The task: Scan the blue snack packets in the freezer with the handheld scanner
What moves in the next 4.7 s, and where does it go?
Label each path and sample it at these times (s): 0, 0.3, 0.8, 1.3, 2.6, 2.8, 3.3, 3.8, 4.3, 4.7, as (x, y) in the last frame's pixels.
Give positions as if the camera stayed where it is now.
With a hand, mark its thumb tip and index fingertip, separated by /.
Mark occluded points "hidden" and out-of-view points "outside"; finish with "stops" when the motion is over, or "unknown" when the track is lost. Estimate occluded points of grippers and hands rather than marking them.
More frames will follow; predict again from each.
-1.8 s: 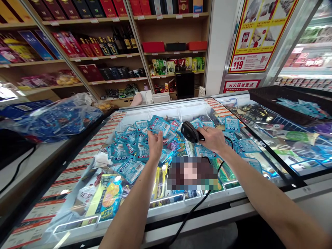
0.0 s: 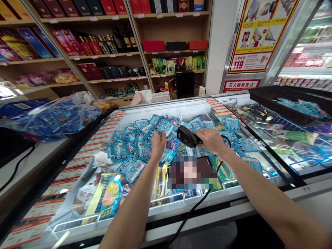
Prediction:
black handheld barcode scanner: (188, 136) (191, 133) (195, 129) (196, 128) (197, 126) (197, 126) (192, 132) (191, 133) stops
blue snack packet: (164, 127) (161, 125) (162, 129) (155, 132) hidden hidden hidden hidden hidden hidden
left hand: (166, 131)/(163, 134) (163, 131)/(160, 129) (172, 138)/(175, 133) (164, 136)/(166, 132) (182, 133)/(177, 135) (180, 136)/(172, 129) (170, 136)/(171, 125) stops
right hand: (197, 140)/(195, 135) (199, 138)/(199, 133) (202, 135)/(202, 129) (203, 134)/(204, 128) (204, 132)/(205, 127) (204, 133)/(205, 127) (200, 137)/(199, 131) (199, 139)/(198, 133) stops

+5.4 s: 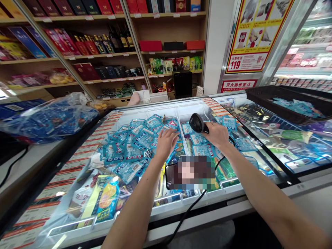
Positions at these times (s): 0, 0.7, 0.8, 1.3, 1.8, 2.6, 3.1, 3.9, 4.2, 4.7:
black handheld barcode scanner: (198, 124) (201, 122) (202, 122) (201, 122) (196, 126) (191, 130) (190, 131) (189, 132) (189, 132) (191, 129)
blue snack packet: (187, 128) (187, 128) (187, 128) (183, 127) (178, 131) (170, 126) stops
left hand: (176, 138)/(179, 134) (182, 139)/(186, 132) (184, 138)/(189, 132) (183, 135)/(183, 134) (180, 134)/(174, 128) (167, 128)/(157, 122) (168, 127)/(161, 125) stops
right hand: (203, 131)/(206, 126) (206, 129)/(209, 125) (206, 129)/(209, 124) (206, 129)/(208, 124) (202, 133)/(204, 127) (199, 135)/(199, 129) (198, 137)/(197, 130) (198, 137)/(196, 130) (197, 137)/(196, 130) (199, 135)/(198, 129)

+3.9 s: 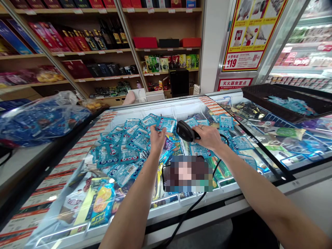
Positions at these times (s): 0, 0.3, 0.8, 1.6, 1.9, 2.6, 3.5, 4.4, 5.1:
black handheld barcode scanner: (186, 131) (186, 131) (188, 129) (196, 121) (196, 121) (195, 123) (189, 130) (188, 131) (186, 132)
blue snack packet: hidden hidden hidden hidden (185, 129) (179, 131) (164, 123) (167, 125) (168, 126)
left hand: (166, 128)/(159, 126) (166, 128)/(160, 126) (165, 128)/(158, 126) (180, 136)/(186, 129) (187, 144)/(192, 140) (178, 137)/(175, 126) (166, 127)/(162, 126) (165, 127)/(159, 125) (168, 128)/(162, 127)
right hand: (195, 137)/(193, 130) (194, 137)/(193, 130) (196, 135)/(195, 128) (202, 129)/(204, 123) (202, 129)/(204, 124) (200, 130)/(203, 124) (196, 135)/(197, 130) (196, 136)/(195, 129) (195, 137)/(193, 129)

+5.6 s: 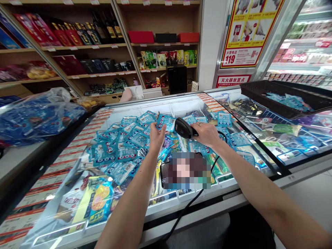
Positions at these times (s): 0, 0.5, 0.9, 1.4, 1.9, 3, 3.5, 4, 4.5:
black handheld barcode scanner: (184, 129) (187, 124) (198, 123) (195, 126) (197, 126) (188, 137) (186, 137) (186, 137) (190, 132)
blue snack packet: (198, 147) (198, 147) (198, 147) (195, 145) (181, 136) (168, 126) (167, 126) (167, 127) (163, 127)
left hand: (166, 126)/(160, 124) (164, 128)/(156, 119) (179, 138)/(180, 135) (196, 147)/(193, 140) (178, 137)/(173, 134) (165, 133)/(162, 134) (164, 133)/(161, 134) (164, 133)/(161, 134) (158, 131)/(154, 131)
right hand: (193, 133)/(192, 126) (195, 131)/(196, 124) (205, 131)/(207, 125) (201, 133)/(203, 127) (203, 133)/(205, 127) (197, 142)/(195, 135) (195, 142)/(193, 135) (195, 142)/(193, 136) (199, 137)/(197, 130)

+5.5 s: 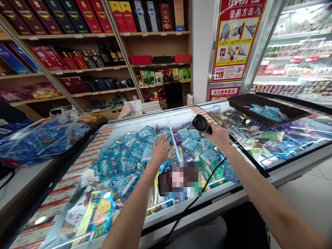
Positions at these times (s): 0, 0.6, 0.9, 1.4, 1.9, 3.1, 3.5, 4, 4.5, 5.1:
black handheld barcode scanner: (202, 124) (217, 117) (228, 117) (228, 116) (225, 117) (217, 124) (205, 131) (196, 136) (185, 134) (181, 134)
blue snack packet: (219, 156) (219, 156) (221, 142) (213, 132) hidden hidden hidden hidden hidden hidden
blue snack packet: (214, 130) (214, 130) (214, 130) (214, 130) (204, 129) hidden hidden hidden hidden hidden
blue snack packet: (232, 172) (232, 172) (232, 172) (232, 172) (232, 172) (218, 160) (190, 147) hidden hidden hidden
blue snack packet: hidden hidden hidden hidden hidden hidden hidden (176, 140) (167, 141) (161, 137)
left hand: (174, 147)/(172, 138) (201, 142)/(200, 133) (227, 156)/(232, 144) (217, 139)/(218, 134) (214, 133)/(211, 126) (219, 156)/(218, 142) (197, 145)/(198, 139) (176, 142)/(173, 136) (171, 140)/(167, 137) (158, 139)/(154, 139)
right hand: (206, 132)/(209, 128) (218, 124)/(221, 124) (227, 122)/(229, 125) (228, 121)/(230, 124) (226, 123)/(227, 125) (218, 132)/(222, 132) (208, 138)/(212, 136) (200, 143)/(204, 140) (191, 140)/(192, 135) (187, 140)/(187, 134)

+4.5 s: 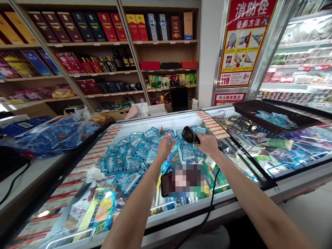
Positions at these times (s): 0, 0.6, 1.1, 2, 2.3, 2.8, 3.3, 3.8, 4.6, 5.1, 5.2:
black handheld barcode scanner: (190, 136) (186, 135) (182, 143) (180, 143) (182, 141) (186, 139) (188, 138) (189, 138) (183, 144) stops
blue snack packet: (172, 142) (166, 137) (165, 138) (166, 139) (163, 140) (159, 143) (160, 143) hidden hidden hidden hidden
blue snack packet: hidden (187, 153) (187, 153) (187, 153) (187, 153) (187, 153) (186, 152) (179, 147) (168, 139) stops
left hand: (175, 142)/(172, 138) (163, 139)/(159, 139) (166, 141)/(160, 139) (167, 141)/(161, 139) unknown
right hand: (195, 142)/(197, 137) (192, 142)/(192, 136) (188, 148)/(188, 143) (187, 148)/(187, 143) (188, 147)/(189, 141) (192, 145)/(193, 140) (193, 144)/(194, 139) (194, 144)/(195, 138) (189, 149)/(189, 143) stops

